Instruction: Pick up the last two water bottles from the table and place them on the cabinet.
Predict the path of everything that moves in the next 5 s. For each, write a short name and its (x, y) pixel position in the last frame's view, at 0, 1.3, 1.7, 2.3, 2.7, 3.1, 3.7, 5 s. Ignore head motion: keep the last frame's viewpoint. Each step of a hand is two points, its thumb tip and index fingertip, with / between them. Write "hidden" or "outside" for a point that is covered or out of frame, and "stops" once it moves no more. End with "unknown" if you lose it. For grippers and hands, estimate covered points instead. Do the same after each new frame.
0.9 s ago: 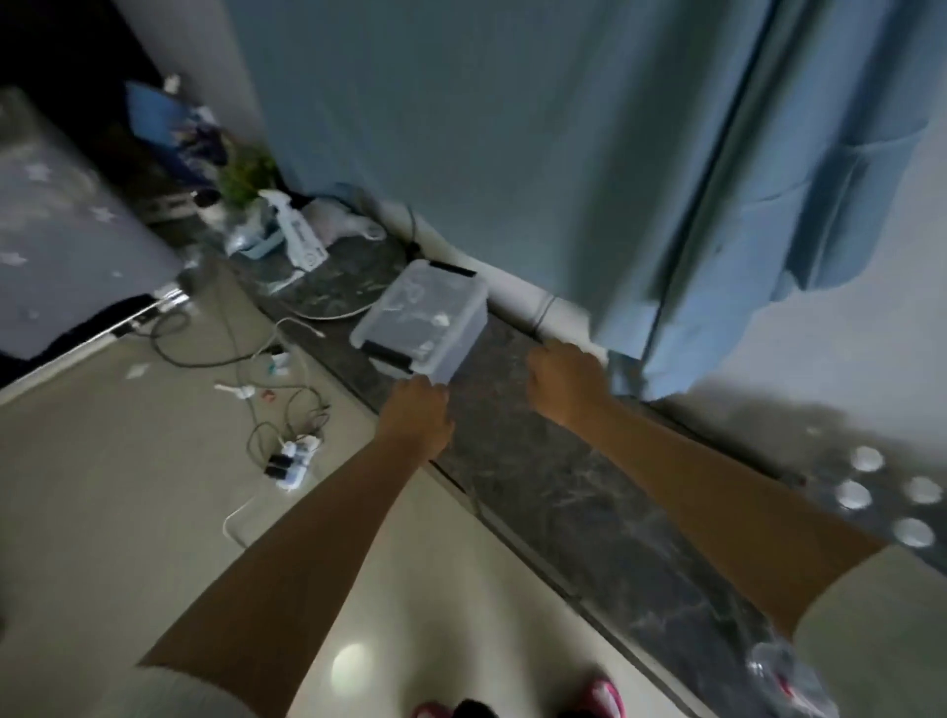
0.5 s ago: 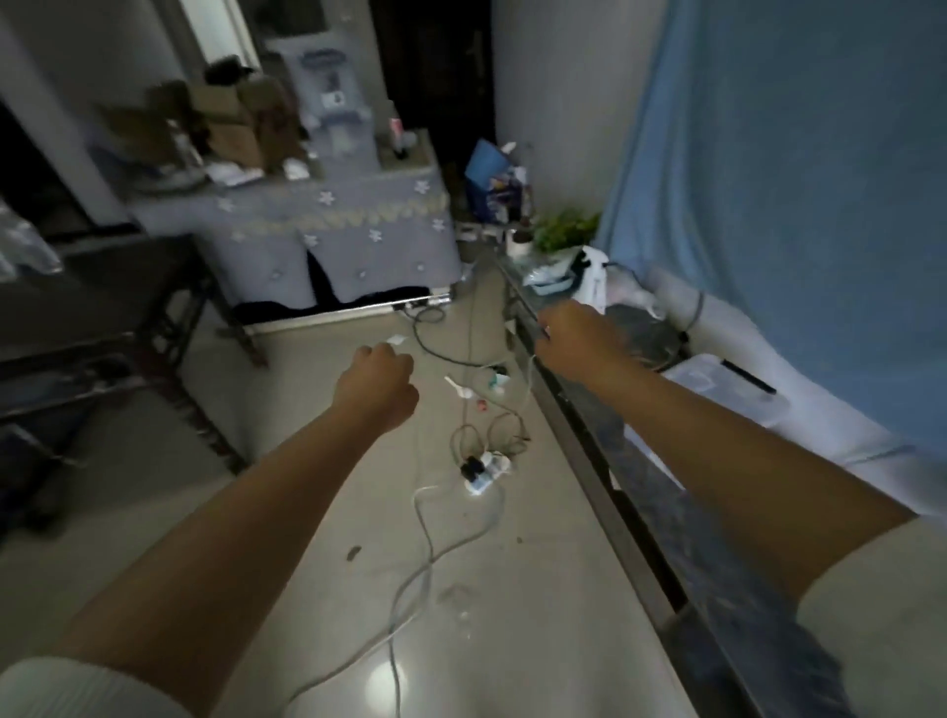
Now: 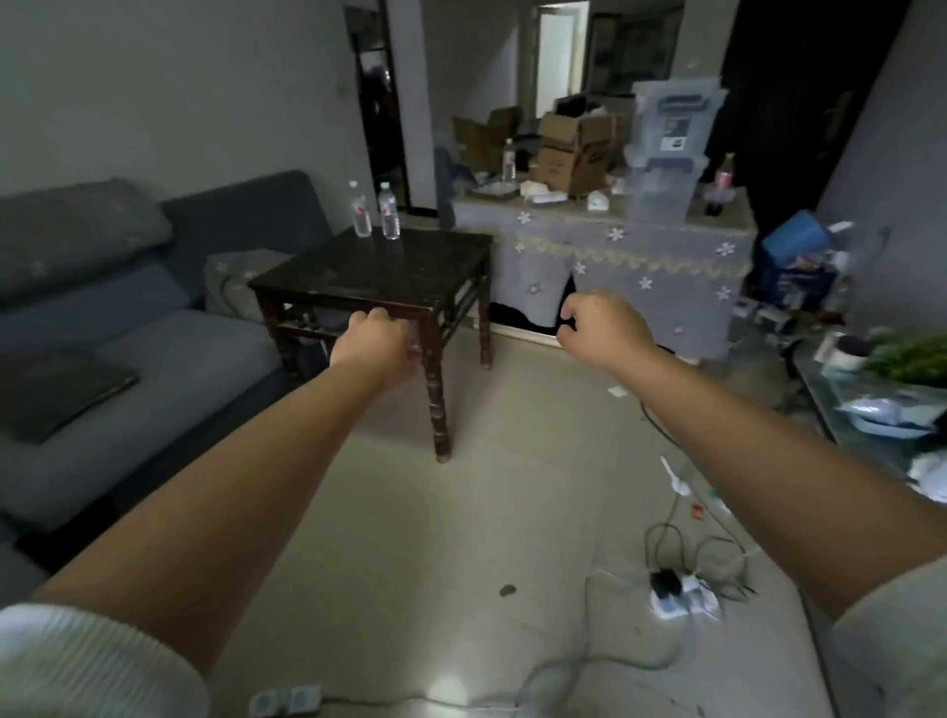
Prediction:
clear water bottle with red label: (360, 212) (360, 212) (360, 212) (360, 212) (355, 214) (363, 226) (380, 231) (559, 361)
clear water bottle with red label: (389, 213) (389, 213) (389, 213) (389, 213) (391, 221) (398, 232) (406, 241) (513, 412)
left hand: (404, 347)/(401, 331) (254, 204)/(250, 202) (280, 194)/(276, 195) (320, 179)/(316, 183) (348, 183)/(348, 178) (359, 192)/(359, 193) (375, 195)/(379, 196) (547, 304)/(553, 314)
right hand: (566, 325)/(565, 314) (323, 195)/(328, 198) (345, 186)/(349, 190) (364, 175)/(369, 178) (369, 183)/(379, 175) (377, 192)/(384, 189) (381, 196)/(387, 196) (507, 333)/(516, 336)

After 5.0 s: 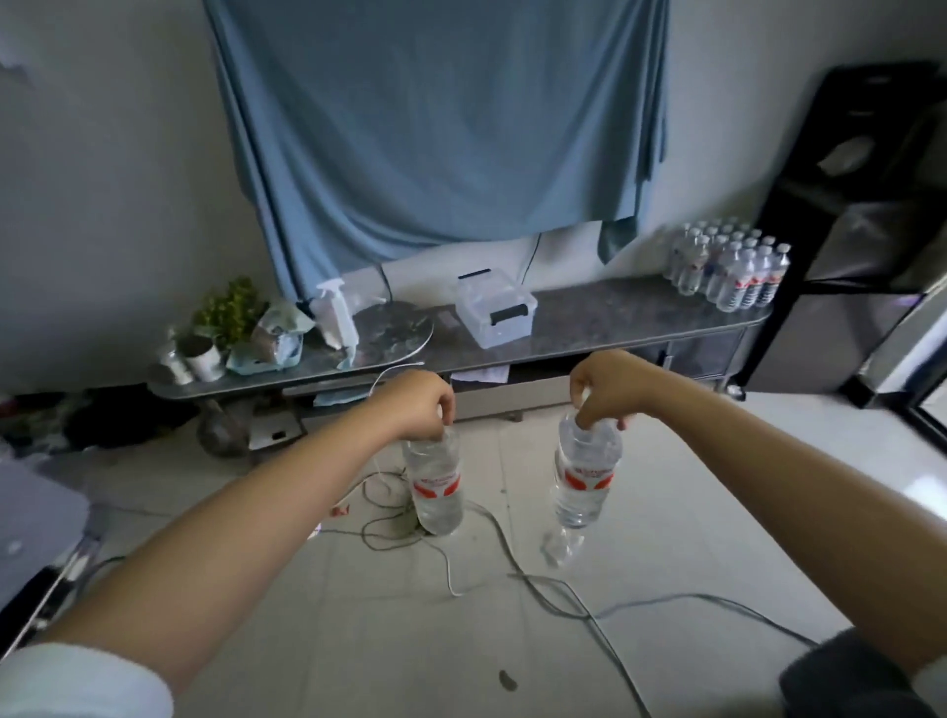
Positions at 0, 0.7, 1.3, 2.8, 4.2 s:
clear water bottle with red label: (434, 477) (592, 291) (659, 219) (717, 255) (713, 255)
clear water bottle with red label: (586, 469) (703, 311) (737, 256) (717, 293) (712, 293)
left hand: (438, 429)/(449, 423) (603, 247)/(602, 250) (669, 191)/(671, 193) (719, 249)/(717, 252) (699, 254)/(698, 258)
right hand: (574, 424)/(575, 411) (712, 259)/(707, 264) (745, 211)/(738, 214) (737, 261)/(727, 264) (730, 259)/(719, 264)

